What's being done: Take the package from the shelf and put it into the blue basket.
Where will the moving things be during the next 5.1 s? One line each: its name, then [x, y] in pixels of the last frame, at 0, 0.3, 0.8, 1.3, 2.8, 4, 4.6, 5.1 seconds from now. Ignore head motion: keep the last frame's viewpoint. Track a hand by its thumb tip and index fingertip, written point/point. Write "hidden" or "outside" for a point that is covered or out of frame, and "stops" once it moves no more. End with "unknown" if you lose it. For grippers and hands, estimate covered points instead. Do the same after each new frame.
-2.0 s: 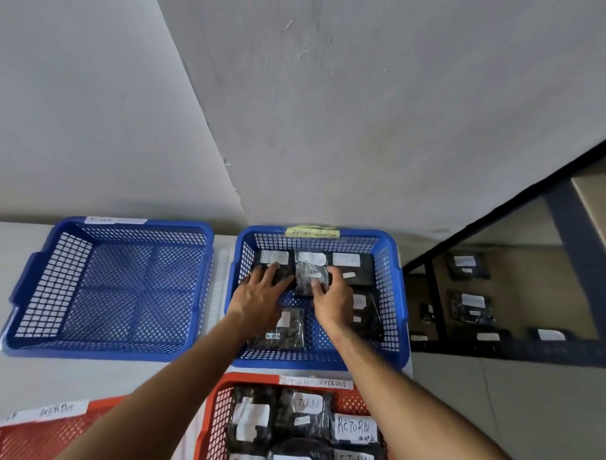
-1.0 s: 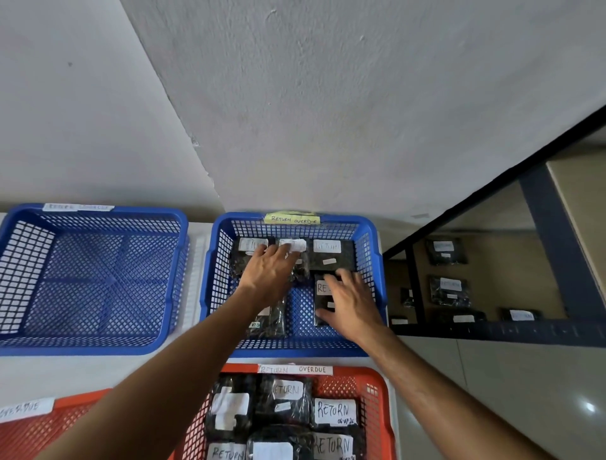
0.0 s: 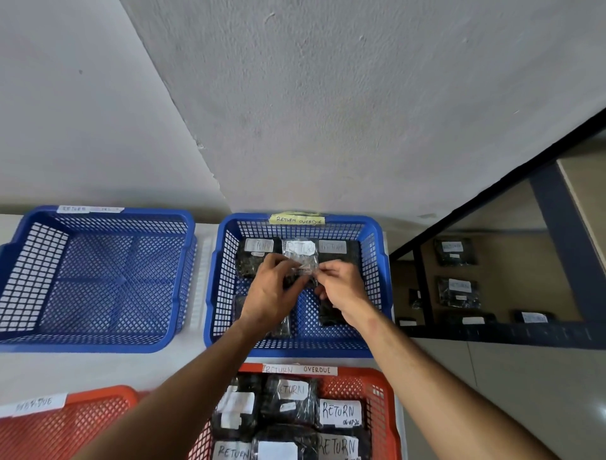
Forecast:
small clear-wrapped package: [300, 261] [301, 266] [244, 288] [244, 286] [261, 269] [255, 281] [277, 298] [263, 286]
glossy black RETURN package: [258, 256] [258, 256] [258, 256] [283, 260] [334, 256] [334, 256] [326, 257] [338, 313]
black RETURN package: [334, 305] [334, 305] [334, 305] [334, 305] [337, 310] [262, 257] stops
left hand: [308, 277]/[298, 263] [301, 263]/[281, 252] [246, 285]/[239, 282] [244, 285]/[236, 283] [253, 272]/[251, 259] [249, 281]/[237, 261] [272, 296]/[263, 284] [252, 289]/[244, 275]
right hand: [317, 274]/[315, 270] [319, 282]/[317, 277] [265, 267]/[279, 266] [295, 265]/[300, 259] [313, 328]/[349, 286] [297, 248]/[300, 251] [332, 282]/[327, 251] [347, 338]/[332, 293]

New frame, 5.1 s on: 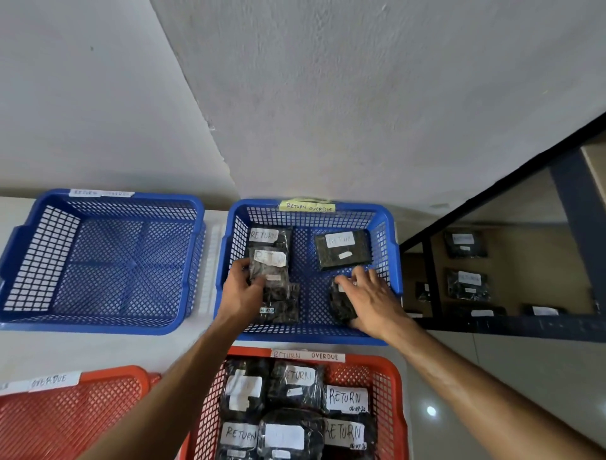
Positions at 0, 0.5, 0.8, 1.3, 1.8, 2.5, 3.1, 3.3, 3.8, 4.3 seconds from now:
small clear-wrapped package: [271, 272] [267, 270] [262, 269] [265, 268] [263, 267] [266, 268] [261, 265] [263, 267] [265, 274] [262, 267]
glossy black RETURN package: [347, 300] [346, 299] [351, 302] [351, 302] [359, 297] [347, 257] [355, 249] [355, 249] [352, 247] [308, 272]
black package with pinkish label: [277, 305] [277, 305] [277, 305] [277, 305] [277, 305] [277, 305] [279, 301] [333, 298] [345, 304] [345, 304]
left hand: [260, 275]/[252, 261] [256, 272]/[249, 259] [253, 268]/[244, 253] [257, 267]/[251, 253] [255, 267]/[247, 252] [257, 269]/[251, 255] [248, 266]/[243, 252] [251, 268]/[247, 255] [253, 274]/[250, 260] [250, 267]/[248, 256]
right hand: [354, 325]/[340, 281] [342, 323]/[340, 281] [305, 290]/[306, 268] [320, 260]/[327, 234] [305, 304]/[316, 272] [327, 275]/[336, 236] [297, 299]/[295, 275] [358, 288]/[349, 283] [351, 274]/[342, 228] [301, 298]/[302, 252]

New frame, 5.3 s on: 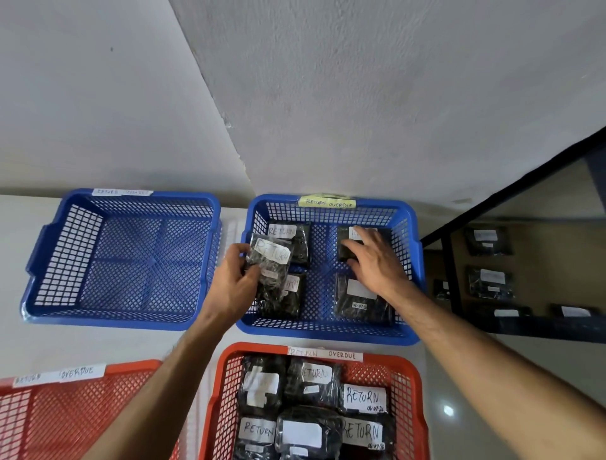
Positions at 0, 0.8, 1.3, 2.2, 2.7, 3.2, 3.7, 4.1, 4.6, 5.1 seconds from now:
small clear-wrapped package: [269, 266] [265, 264] [259, 261] [317, 274] stops
black package with pinkish label: [362, 300] [359, 302] [357, 303] [357, 299] [365, 295] [377, 291] stops
left hand: [258, 263]/[256, 251] [254, 264]/[253, 252] [245, 265]/[245, 254] [317, 270]/[304, 264] [317, 276]/[307, 255] [309, 305]/[295, 257] [310, 306]/[286, 241] [308, 303]/[316, 257] [320, 294]/[307, 251] [303, 274]/[287, 240]
right hand: [352, 264]/[346, 243] [356, 303]/[355, 278] [294, 262]/[297, 226] [342, 307]/[342, 280] [343, 293]/[343, 262] [318, 308]/[322, 262] [330, 306]/[323, 266] [323, 308]/[333, 261] [314, 308]/[335, 258] [313, 304]/[335, 259]

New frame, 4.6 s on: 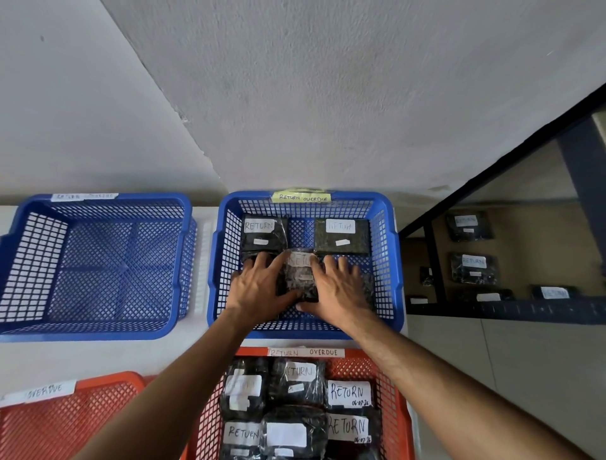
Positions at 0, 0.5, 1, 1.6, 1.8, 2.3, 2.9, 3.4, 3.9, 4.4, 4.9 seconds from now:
small clear-wrapped package: [300, 274] [299, 275] [300, 274] [345, 250] [346, 240] [257, 237] [264, 237] [261, 243] [266, 233] stops
black RETURN package: [264, 236] [264, 236] [264, 236] [286, 235] [296, 235] [294, 236] [295, 237] [303, 240] stops
left hand: [301, 291]/[286, 247] [283, 272]/[264, 237] [266, 253]/[268, 249] [290, 250]/[289, 257] [302, 254]/[307, 251] [253, 270]/[244, 251] [264, 257]/[256, 241] [261, 261]/[253, 238] [256, 257]/[257, 238] [285, 256]/[274, 234] [280, 253]/[270, 230]
right hand: [296, 306]/[316, 253] [295, 301]/[315, 254] [294, 303]/[310, 251] [350, 259]/[351, 239] [351, 249]/[354, 232] [264, 239]/[271, 227] [320, 254]/[299, 230] [320, 258]/[319, 246] [313, 261]/[318, 255] [314, 260]/[320, 259] [313, 264]/[309, 234]

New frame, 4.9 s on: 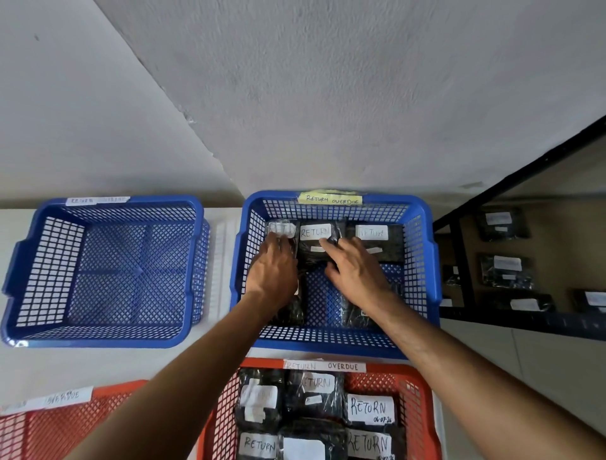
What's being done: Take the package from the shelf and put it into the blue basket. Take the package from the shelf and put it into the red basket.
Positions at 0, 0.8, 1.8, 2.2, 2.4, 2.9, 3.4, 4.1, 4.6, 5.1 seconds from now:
long black labelled package: [520, 304] [520, 304] [520, 304] [516, 304] [524, 314] outside outside outside outside outside
left hand: [295, 258]/[283, 232] [293, 279]/[284, 238] outside outside outside/[598, 325] outside outside outside outside outside/[259, 414]
right hand: [329, 268]/[325, 237] [328, 270]/[335, 232] outside [524, 322]/[531, 300] [536, 335]/[540, 312] outside outside outside outside outside/[370, 437]

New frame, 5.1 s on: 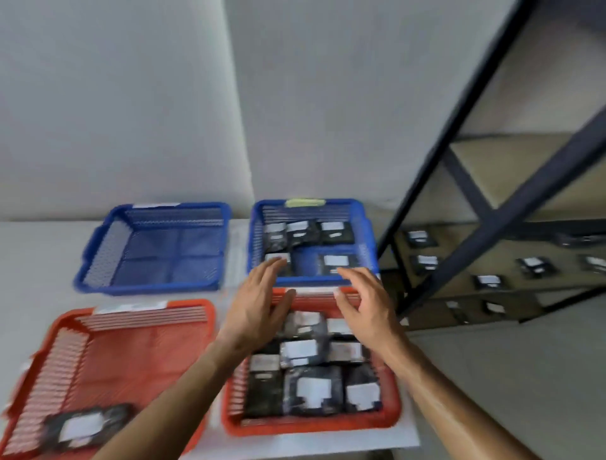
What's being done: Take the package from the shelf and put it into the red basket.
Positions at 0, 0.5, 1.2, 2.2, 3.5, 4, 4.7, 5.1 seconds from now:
shiny package with blue RETURN label: [426, 264] [426, 264] [434, 269] [380, 319] [51, 391] [86, 407] hidden hidden
left hand: [290, 290]/[281, 263] [496, 267]/[481, 260] [477, 250]/[471, 245] [297, 301]/[301, 305] [25, 396]/[13, 384] [272, 336]/[260, 304] [496, 296]/[463, 278] [514, 253]/[483, 240]
right hand: [338, 288]/[338, 272] [489, 284]/[489, 285] [429, 268]/[434, 263] [392, 300]/[380, 300] [91, 375]/[100, 348] [297, 321]/[296, 303] [511, 306]/[509, 302] [499, 280]/[497, 277]

